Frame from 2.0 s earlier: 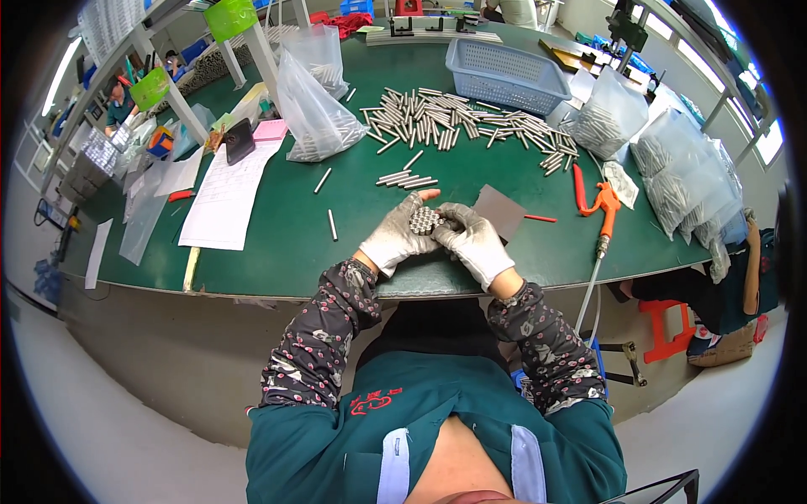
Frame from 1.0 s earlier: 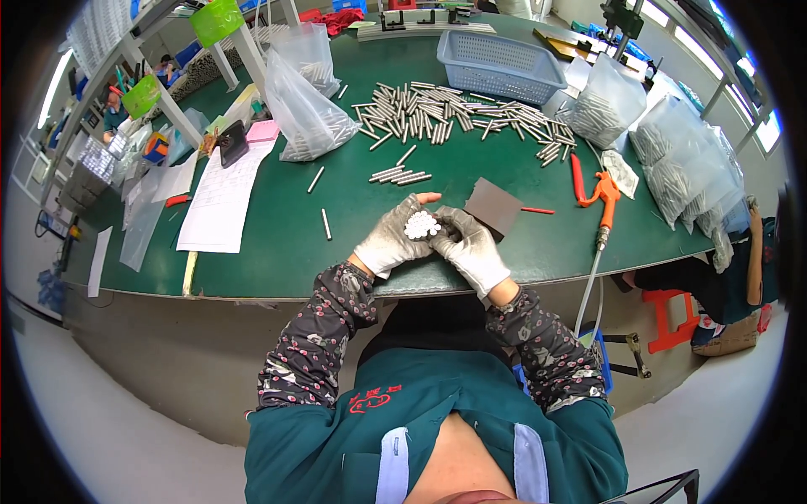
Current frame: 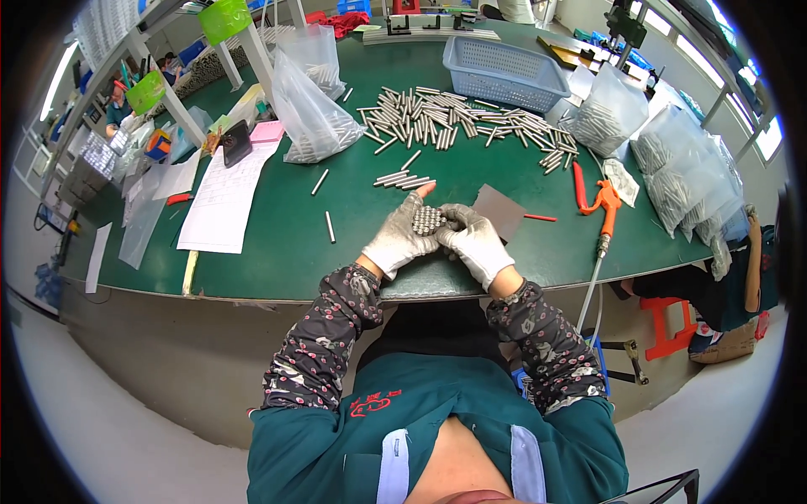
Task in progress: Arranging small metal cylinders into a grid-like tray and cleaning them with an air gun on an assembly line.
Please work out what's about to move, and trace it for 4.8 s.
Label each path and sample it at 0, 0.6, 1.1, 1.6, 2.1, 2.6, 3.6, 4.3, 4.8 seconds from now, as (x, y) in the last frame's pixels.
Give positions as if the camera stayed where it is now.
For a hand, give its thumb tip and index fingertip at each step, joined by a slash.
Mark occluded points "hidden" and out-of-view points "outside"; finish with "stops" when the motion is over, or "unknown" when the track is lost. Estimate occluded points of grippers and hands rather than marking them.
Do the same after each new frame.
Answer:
brown rectangular block: (499, 210) (499, 210) (499, 210) (490, 209) (451, 215) (510, 195) (515, 208) stops
left hand: (446, 242)/(432, 186) (443, 245)/(418, 177) (444, 250)/(427, 176) (436, 252)/(430, 179) (438, 248)/(430, 176) (439, 250)/(433, 180) (439, 268)/(401, 175) (432, 258)/(396, 173) (434, 258)/(398, 175)
right hand: (439, 233)/(436, 216) (440, 234)/(438, 216) (438, 236)/(438, 219) (486, 232)/(499, 190) (458, 241)/(461, 200) (503, 215)/(515, 185) (421, 248)/(424, 212) (411, 245)/(415, 212) (412, 245)/(414, 213)

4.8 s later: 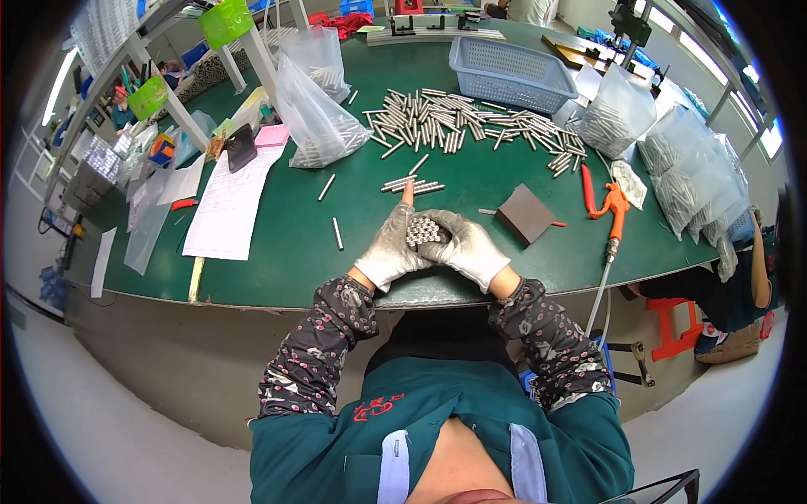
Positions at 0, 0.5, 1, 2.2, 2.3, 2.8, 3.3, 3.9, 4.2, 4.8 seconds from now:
brown rectangular block: (525, 214) (525, 214) (525, 214) (525, 214) (525, 214) (525, 214) (525, 214) (513, 210) (483, 214) (438, 218)
left hand: (443, 265)/(405, 180) (439, 275)/(416, 188) (446, 278)/(420, 191) (441, 266)/(420, 186) (442, 267)/(424, 188) (436, 263)/(438, 204) (439, 260)/(439, 212) (432, 264)/(433, 231) (431, 264)/(430, 228) (439, 261)/(433, 223)
right hand: (420, 252)/(422, 218) (420, 265)/(423, 223) (419, 267)/(424, 224) (426, 261)/(427, 221) (428, 257)/(430, 223) (430, 236)/(426, 230) (431, 232)/(432, 225) (498, 226)/(516, 179) (479, 245)/(478, 201) (442, 239)/(434, 211)

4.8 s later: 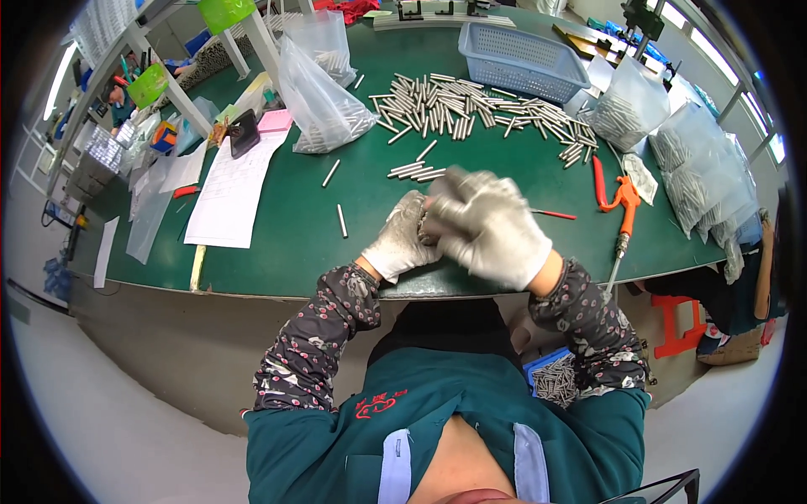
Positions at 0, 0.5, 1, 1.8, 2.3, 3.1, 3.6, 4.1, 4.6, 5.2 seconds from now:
bundle of small metal cylinders: (425, 228) (437, 226) (414, 235) (428, 226) (445, 216) (432, 222) (438, 224) (441, 224) (440, 225) (448, 230)
brown rectangular block: (448, 208) (506, 207) (517, 206) stops
orange air gun: (627, 199) (627, 199) (627, 199) (627, 199) (627, 199) (627, 199) (627, 199) (624, 197) (602, 232) (570, 275)
left hand: (447, 252)/(441, 212) (443, 251)/(442, 215) (434, 263)/(435, 217) (432, 263)/(416, 201) (473, 271)/(433, 167) (451, 234)/(443, 205) (451, 246)/(448, 219) (453, 244)/(451, 220) (451, 245)/(449, 221) (457, 247)/(456, 225)
right hand: (451, 230)/(443, 200) (484, 221)/(497, 188) (389, 240)/(406, 210) (418, 211)/(427, 209) (453, 177)/(443, 182) (458, 215)/(451, 209) (584, 183)/(592, 179) (624, 212)/(633, 218) (604, 274)/(587, 243) (569, 308)/(568, 291)

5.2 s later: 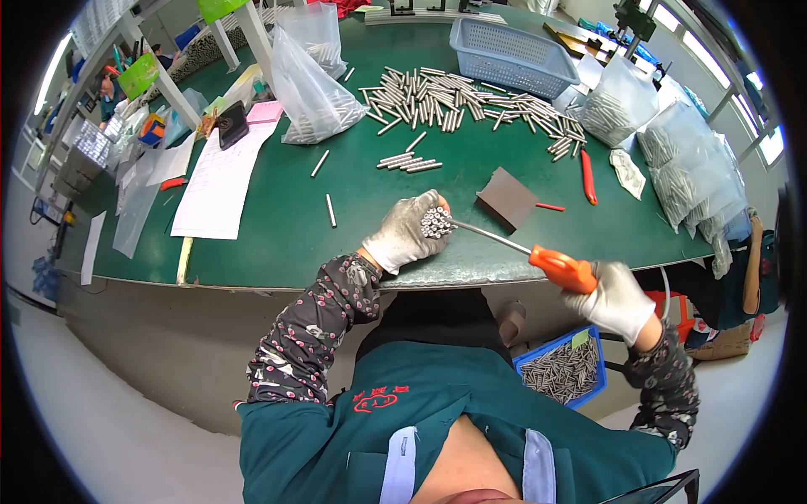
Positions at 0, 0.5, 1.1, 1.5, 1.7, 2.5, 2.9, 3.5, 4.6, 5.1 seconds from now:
orange air gun: (562, 268) (550, 257) (547, 254) (557, 256) (559, 260) (548, 263) (554, 265) (567, 268) (578, 238) (655, 189)
right hand: (561, 303)/(560, 285) (560, 284)/(572, 272) (556, 281)/(568, 270) (561, 288)/(573, 276) (565, 287)/(578, 277) (552, 294)/(564, 285) (557, 297)/(568, 289) (566, 301)/(580, 291) (580, 272)/(584, 271) (650, 191)/(648, 202)

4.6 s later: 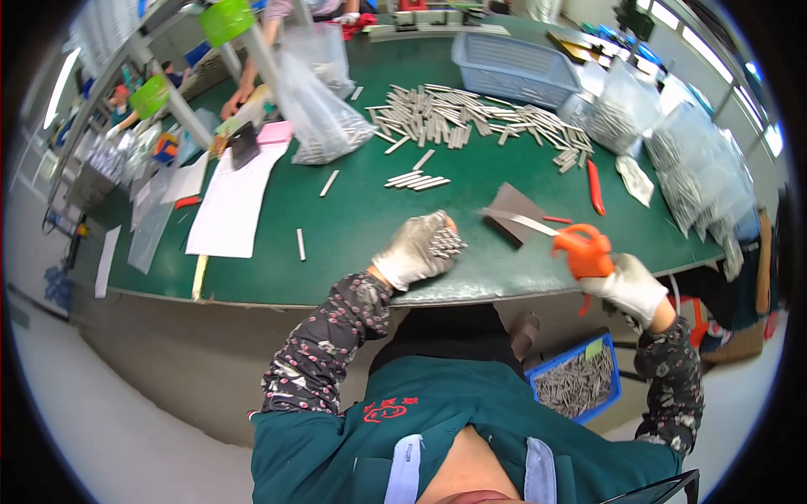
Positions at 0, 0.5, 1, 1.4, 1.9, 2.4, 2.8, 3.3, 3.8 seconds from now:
bundle of small metal cylinders: (445, 243) (449, 243) (425, 251) (425, 251) (430, 232) (437, 228) (442, 227) (440, 229) (434, 231)
brown rectangular block: (513, 213) (513, 213) (513, 213) (513, 213) (513, 213) (515, 213) (504, 182) (507, 183) (508, 212)
orange air gun: (585, 251) (664, 196) (653, 200) (646, 203) (641, 204) stops
left hand: (454, 258)/(453, 236) (455, 260)/(453, 236) (436, 265)/(432, 244) (437, 267)/(433, 246) (446, 251)/(441, 227) (448, 252)/(446, 223) (454, 249)/(444, 205) (450, 250)/(445, 203) (448, 254)/(448, 210)
right hand: (588, 284)/(593, 282) (659, 198)/(658, 209) (648, 207)/(647, 203) (649, 214)/(649, 202) (646, 218)/(651, 208) (511, 235)/(527, 188) (489, 221)/(498, 177) (491, 213)/(498, 182) (488, 237)/(497, 203)

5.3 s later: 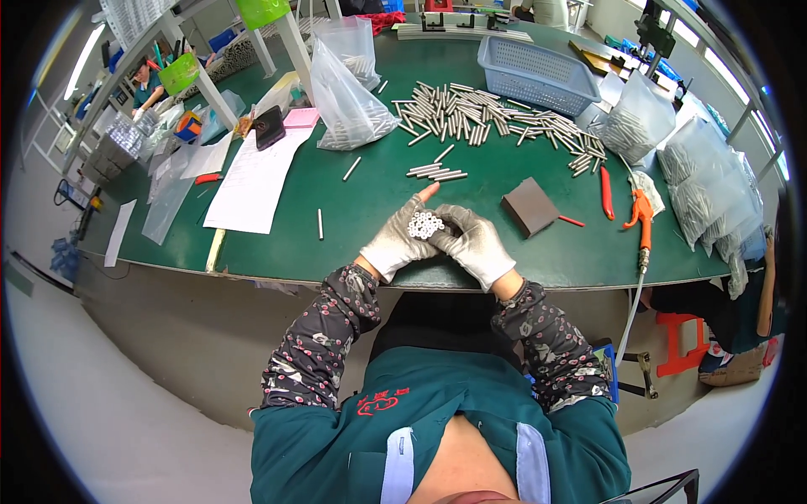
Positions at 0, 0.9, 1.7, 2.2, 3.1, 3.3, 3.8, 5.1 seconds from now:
red utility knife: (607, 193) (607, 193) (612, 186) (619, 186) (476, 225) (477, 227) (475, 229) (588, 187)
left hand: (447, 252)/(435, 185) (452, 250)/(449, 196) (445, 253)/(450, 198) (443, 250)/(449, 199) (448, 249)/(444, 226) stops
right hand: (431, 235)/(434, 213) (443, 243)/(446, 214) (617, 197)/(622, 190) (632, 202)/(632, 182) (505, 230)/(499, 218) (504, 228)/(499, 218) (502, 233)/(501, 221) (595, 205)/(599, 190)

